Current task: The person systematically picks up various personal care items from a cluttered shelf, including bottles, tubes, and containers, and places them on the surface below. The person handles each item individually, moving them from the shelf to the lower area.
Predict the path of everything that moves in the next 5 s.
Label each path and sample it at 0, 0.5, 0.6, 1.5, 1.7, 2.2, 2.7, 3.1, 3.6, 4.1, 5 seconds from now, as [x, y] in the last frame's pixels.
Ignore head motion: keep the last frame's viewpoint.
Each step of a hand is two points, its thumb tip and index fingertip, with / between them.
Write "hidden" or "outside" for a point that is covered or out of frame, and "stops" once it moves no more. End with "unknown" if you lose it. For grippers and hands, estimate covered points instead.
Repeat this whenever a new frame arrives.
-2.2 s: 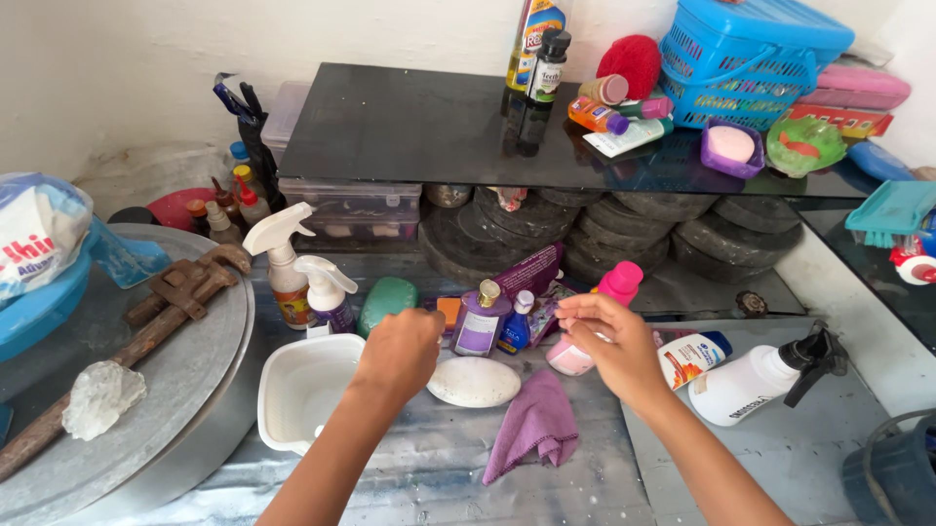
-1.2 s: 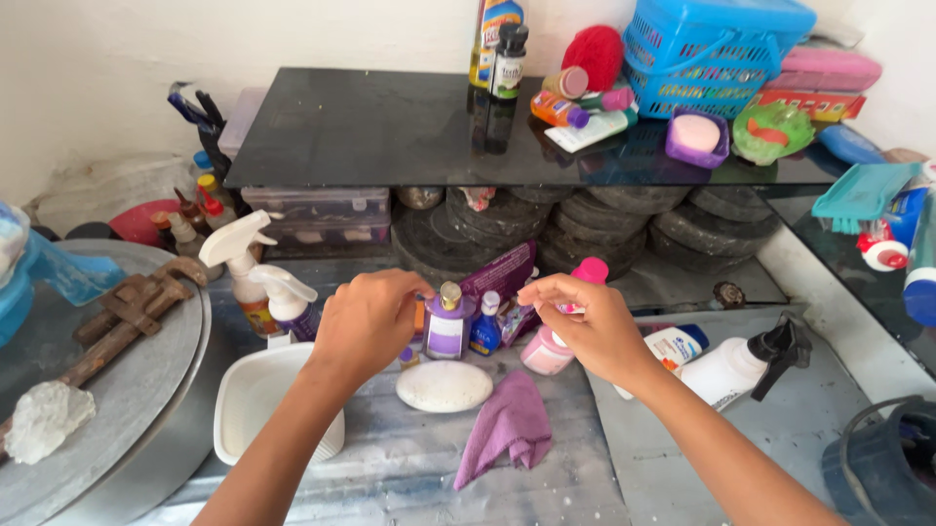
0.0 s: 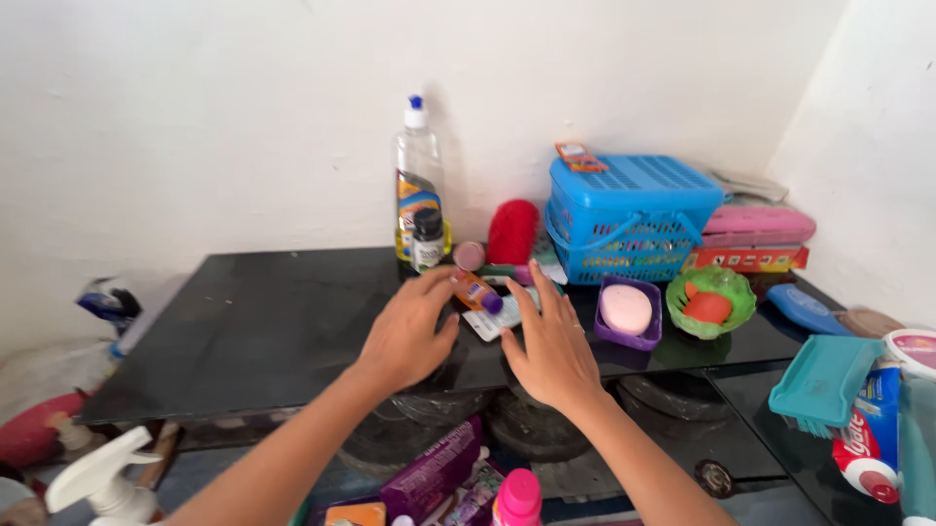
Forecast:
small orange bottle with purple cap: [475, 292] [467, 313] [455, 324] outside outside outside outside stops
left hand: [451, 321]/[465, 291] [463, 327]/[473, 305] [451, 338]/[461, 315] outside outside outside outside [225, 491]/[267, 416] [384, 315]/[423, 269] [444, 296]/[459, 282] [429, 303]/[443, 286]
right hand: [505, 331]/[515, 278] [509, 339]/[506, 300] [505, 344]/[505, 300] outside outside outside outside [448, 460]/[426, 411] [474, 348]/[486, 303] [474, 341]/[480, 308] [470, 357]/[474, 324]

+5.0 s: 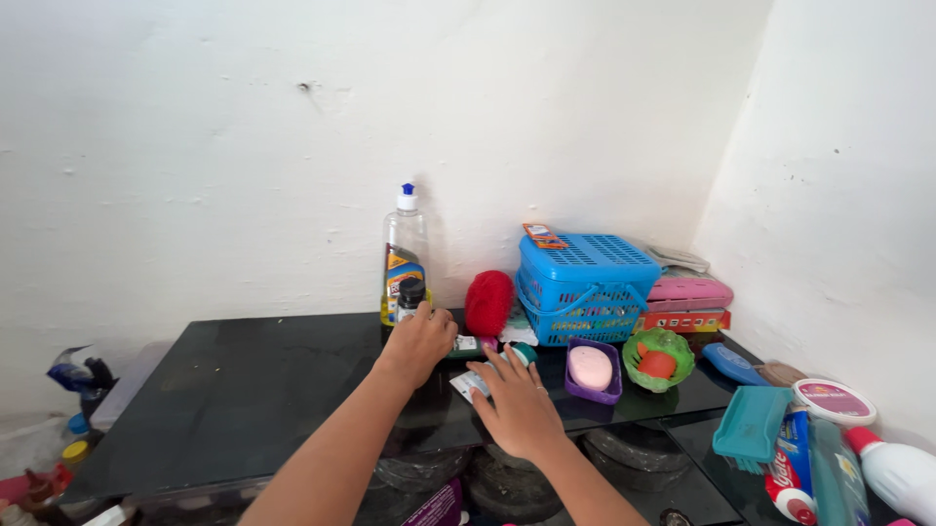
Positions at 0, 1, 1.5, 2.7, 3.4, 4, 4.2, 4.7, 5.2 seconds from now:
black bottle with white and green label: [409, 300] [409, 300] [409, 300] [409, 300] [409, 300] [403, 328] [390, 328] [337, 336] [333, 350]
left hand: [429, 346]/[442, 330] outside outside [277, 362]/[300, 333] [388, 320]/[406, 278] [412, 326]/[414, 291] [398, 333]/[401, 295] [352, 351]/[346, 307] [351, 370]/[349, 322]
right hand: [474, 393]/[474, 363] outside outside [479, 436]/[461, 402] [440, 382]/[456, 338] stops

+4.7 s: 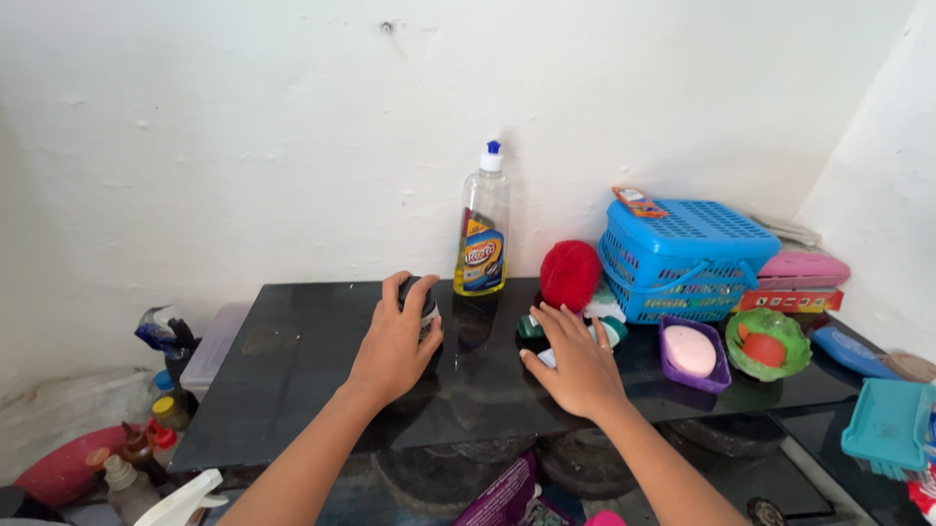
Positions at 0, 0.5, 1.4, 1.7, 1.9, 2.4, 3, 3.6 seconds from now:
black bottle with white and green label: [424, 310] [424, 328] [409, 388] [450, 466] outside outside outside outside
left hand: [438, 326]/[432, 279] [442, 347]/[440, 296] [415, 360]/[403, 301] [457, 405]/[452, 323] [487, 495]/[490, 406] outside outside outside

